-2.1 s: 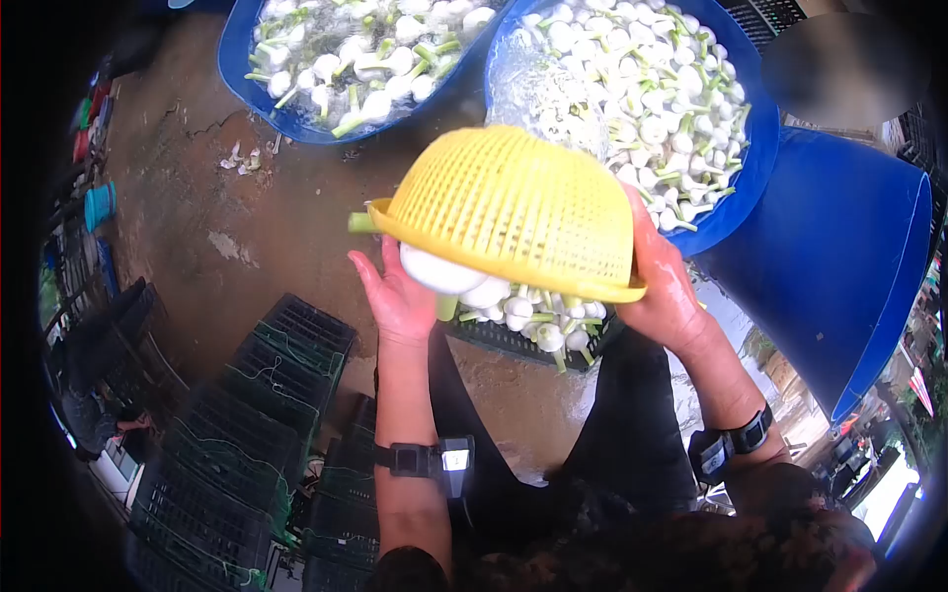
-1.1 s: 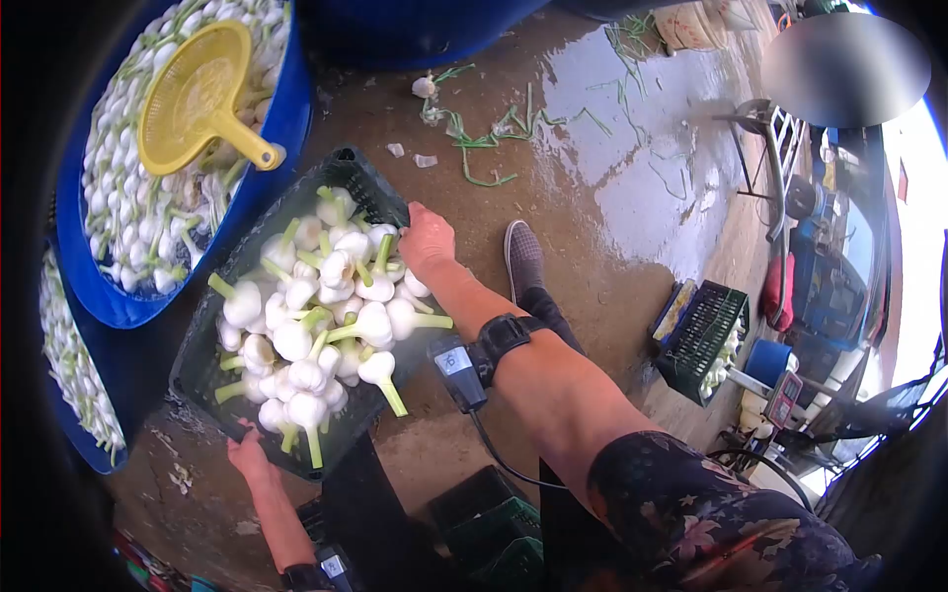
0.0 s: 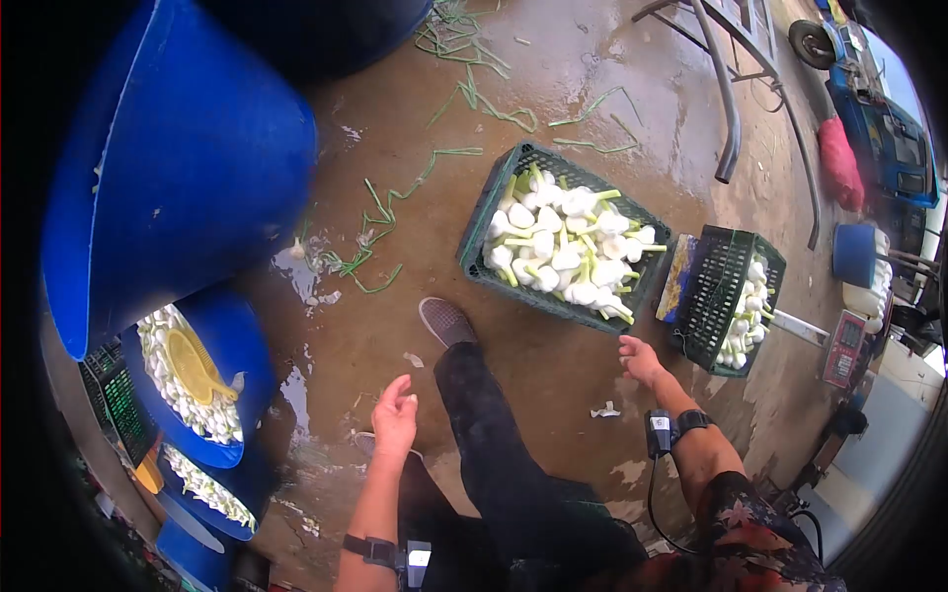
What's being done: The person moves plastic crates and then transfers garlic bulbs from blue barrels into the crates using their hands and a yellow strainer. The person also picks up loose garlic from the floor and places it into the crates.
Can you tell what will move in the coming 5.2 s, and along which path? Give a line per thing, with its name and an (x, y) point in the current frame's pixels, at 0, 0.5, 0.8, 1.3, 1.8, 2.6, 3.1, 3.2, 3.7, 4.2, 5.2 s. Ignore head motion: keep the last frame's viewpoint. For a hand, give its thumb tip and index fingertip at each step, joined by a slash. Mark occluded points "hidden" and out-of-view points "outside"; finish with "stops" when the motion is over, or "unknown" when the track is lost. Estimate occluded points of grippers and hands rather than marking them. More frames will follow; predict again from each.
dark green plastic crate: hidden outside outside outside outside (322, 433) stops
dark green plastic crate: hidden hidden outside outside outside outside outside outside outside (607, 578) hidden
left hand: (412, 398)/(404, 376) outside outside (673, 554)/(671, 550) outside outside outside outside/(610, 590) outside (672, 565)/(677, 552) (137, 528)/(127, 522)
right hand: (625, 361)/(621, 338) (656, 423)/(645, 406) (423, 541)/(397, 532) outside outside (436, 563)/(405, 542) (604, 488)/(586, 468) (622, 463)/(604, 445) (530, 560)/(507, 539) (349, 456)/(331, 431) (197, 466)/(191, 435)

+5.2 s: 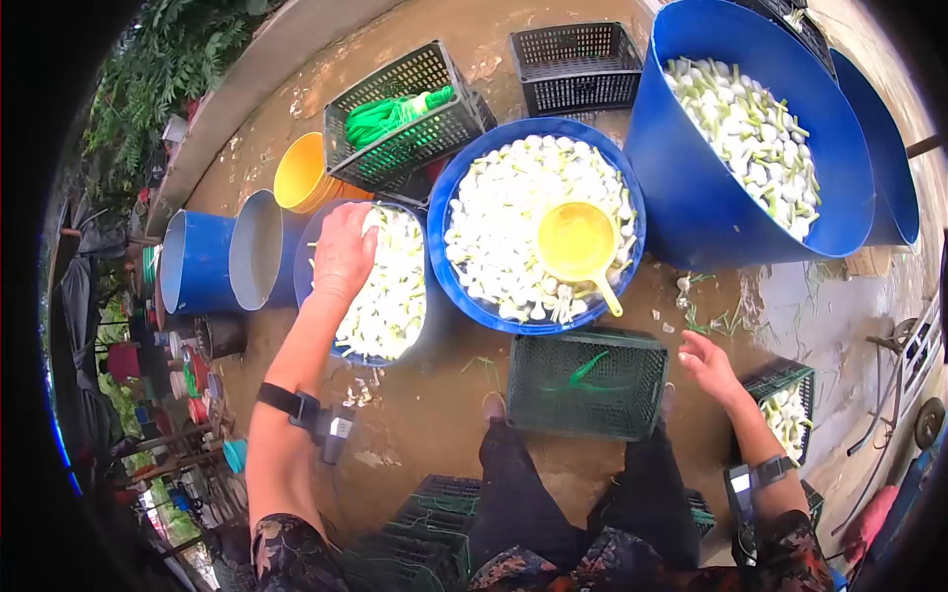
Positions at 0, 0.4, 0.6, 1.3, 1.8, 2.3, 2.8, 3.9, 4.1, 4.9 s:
yellow plastic strainer: (578, 241) (571, 230) (552, 227) (558, 184) (529, 244) (573, 262) (598, 321) (554, 247) (594, 287) (564, 254)
bunch of garlic bulbs: hidden hidden hidden hidden (512, 262) (558, 281) (549, 330) (549, 330) hidden hidden
bunch of garlic bulbs: hidden hidden hidden hidden hidden hidden hidden (540, 261) (579, 304) hidden
left hand: (373, 233)/(367, 204) (480, 302)/(476, 294) (479, 302)/(475, 303) (468, 230)/(448, 228) (477, 229)/(481, 235) (519, 274)/(517, 270) (522, 320)/(521, 307) (507, 240)/(518, 243) (538, 300)/(545, 297) (508, 263)/(502, 278)
right hand: (682, 356)/(685, 333) (571, 256)/(585, 247) (560, 256)/(568, 243) (588, 197)/(594, 173) (535, 261)/(539, 258) (589, 297)/(589, 299) (636, 329)/(649, 308) (573, 264)/(574, 262) (614, 323)/(617, 308) (588, 262)/(593, 252)

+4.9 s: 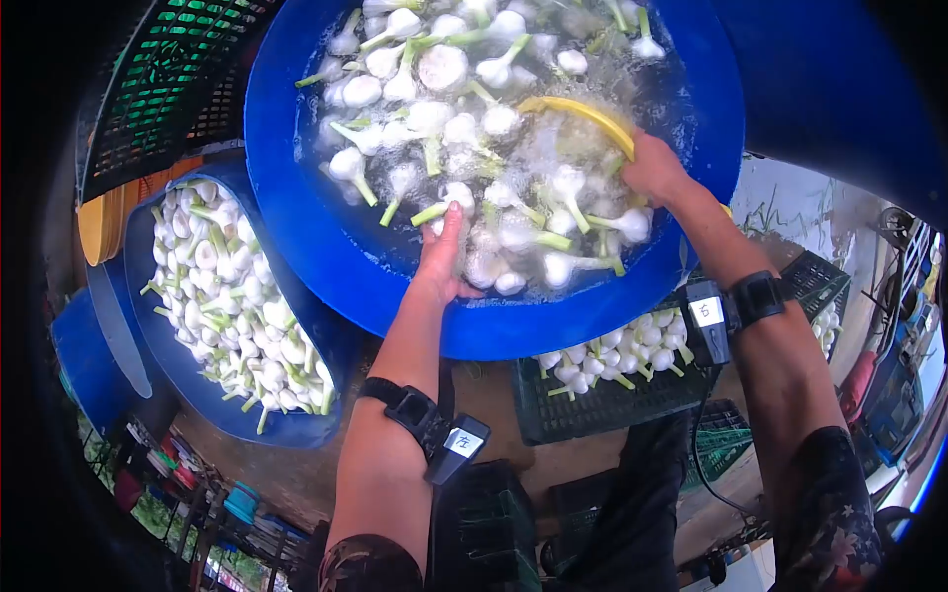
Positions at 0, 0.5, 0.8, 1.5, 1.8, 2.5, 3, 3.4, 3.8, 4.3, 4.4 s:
yellow plastic strainer: (570, 155) (574, 182) (737, 386) (138, 328) (190, 249) (242, 284) (167, 333) (626, 460) (779, 468) (236, 265) (254, 273)
bunch of garlic bulbs: (533, 207) (540, 191) (684, 444) hidden hidden hidden hidden hidden hidden hidden hidden
bunch of garlic bulbs: hidden hidden hidden hidden hidden (243, 328) (179, 356) (587, 507) hidden hidden hidden
left hand: (454, 202)/(443, 224) (464, 209)/(456, 189) (636, 434)/(611, 384) (226, 451)/(228, 435) (229, 374)/(239, 383) (201, 359)/(223, 337) (151, 389)/(151, 358) (511, 535)/(492, 472) (276, 440)/(262, 409) (209, 342)/(219, 342) (214, 341)/(232, 334)
right hand: (627, 168)/(628, 145) (639, 247)/(627, 237) (776, 415)/(812, 371) (173, 350)/(130, 304) (211, 248)/(185, 214) (262, 304)/(269, 293) (200, 377)/(212, 358) (607, 518)/(659, 512) (719, 533)/(764, 533) (269, 292)/(266, 257) (278, 296)/(283, 277)

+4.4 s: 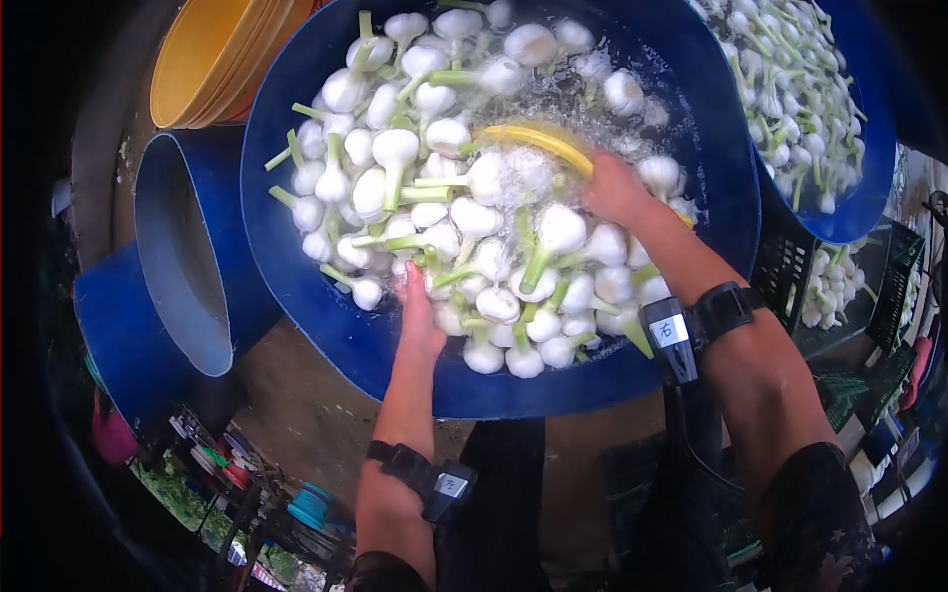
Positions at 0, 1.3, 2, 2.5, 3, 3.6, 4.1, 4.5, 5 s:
yellow plastic strainer: (533, 152) (901, 300) (570, 117) (556, 216) (838, 285) (895, 363) (904, 396) (562, 466) (665, 353)
bunch of garlic bulbs: (496, 229) (887, 306) hidden hidden hidden hidden hidden hidden hidden
bunch of garlic bulbs: hidden hidden (529, 236) (534, 252) (830, 342) (896, 341) hidden hidden hidden
left hand: (405, 265)/(417, 266) (874, 348)/(871, 298) (425, 285)/(423, 305) (425, 239)/(458, 228) (858, 395)/(809, 303) (871, 334)/(856, 311) (831, 396)/(815, 364) (567, 488)/(571, 456) (774, 459)/(745, 448)
right hand: (586, 184)/(589, 162) (899, 350)/(919, 344) (651, 150)/(647, 91) (585, 248)/(582, 241) (832, 353)/(825, 324) (886, 387)/(886, 384) (889, 428)/(889, 423) (807, 538)/(835, 461) (863, 267)/(859, 258)

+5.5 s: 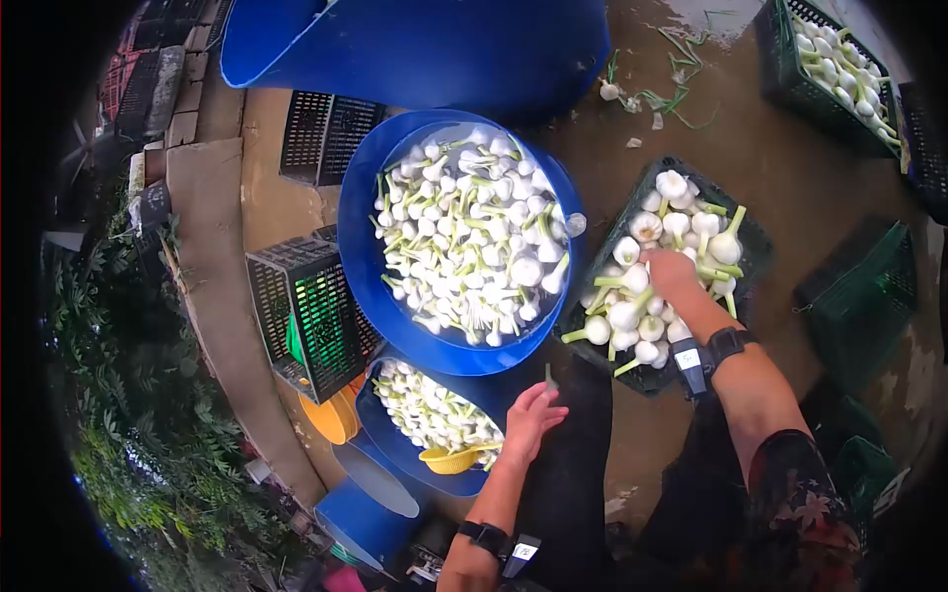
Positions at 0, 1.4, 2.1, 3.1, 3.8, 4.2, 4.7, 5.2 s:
yellow plastic strainer: (450, 457) (450, 457) (450, 457) (450, 457) (437, 443) (434, 471) (354, 413) (412, 153)
dark green plastic crate: (667, 274) (890, 142) (826, 87) (860, 62) stops
dark green plastic crate: (859, 303) (859, 303) (870, 294) (688, 261) (655, 275) stops
left hand: (544, 398)/(543, 390) (835, 56)/(833, 65) outside (491, 521)/(487, 513) (487, 440)/(490, 442) (484, 494)/(488, 494) (437, 500)/(447, 498) (420, 336)/(414, 339)

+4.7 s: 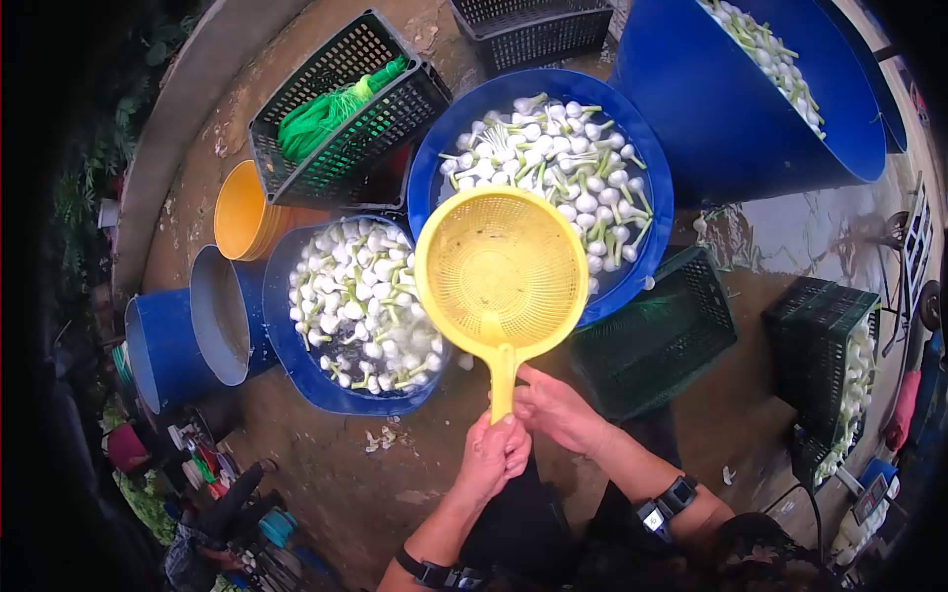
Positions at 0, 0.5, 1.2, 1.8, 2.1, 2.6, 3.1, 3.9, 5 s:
yellow plastic strainer: (501, 274) (599, 130) (521, 221) (676, 318) (699, 318) (574, 218) (485, 216) (675, 312) (479, 223)
bunch of garlic bulbs: hidden hidden (516, 221) (665, 328) (646, 311) hidden hidden hidden hidden
bunch of garlic bulbs: hidden hidden hidden hidden hidden hidden (480, 245) (629, 313) hidden
left hand: (513, 414)/(525, 416) (454, 239)/(432, 234) (496, 219)/(476, 216) (645, 343)/(616, 327) (600, 341)/(596, 316) (527, 304)/(518, 291) (509, 291)/(490, 272) (552, 300)/(543, 297) (481, 270)/(458, 266)
right hand: (536, 380)/(508, 373) (624, 162)/(638, 132) (534, 236)/(530, 245) (689, 373)/(688, 357) (717, 352)/(741, 329) (602, 228)/(605, 226) (496, 243)/(495, 238) (713, 331)/(723, 306) (498, 244)/(498, 242)

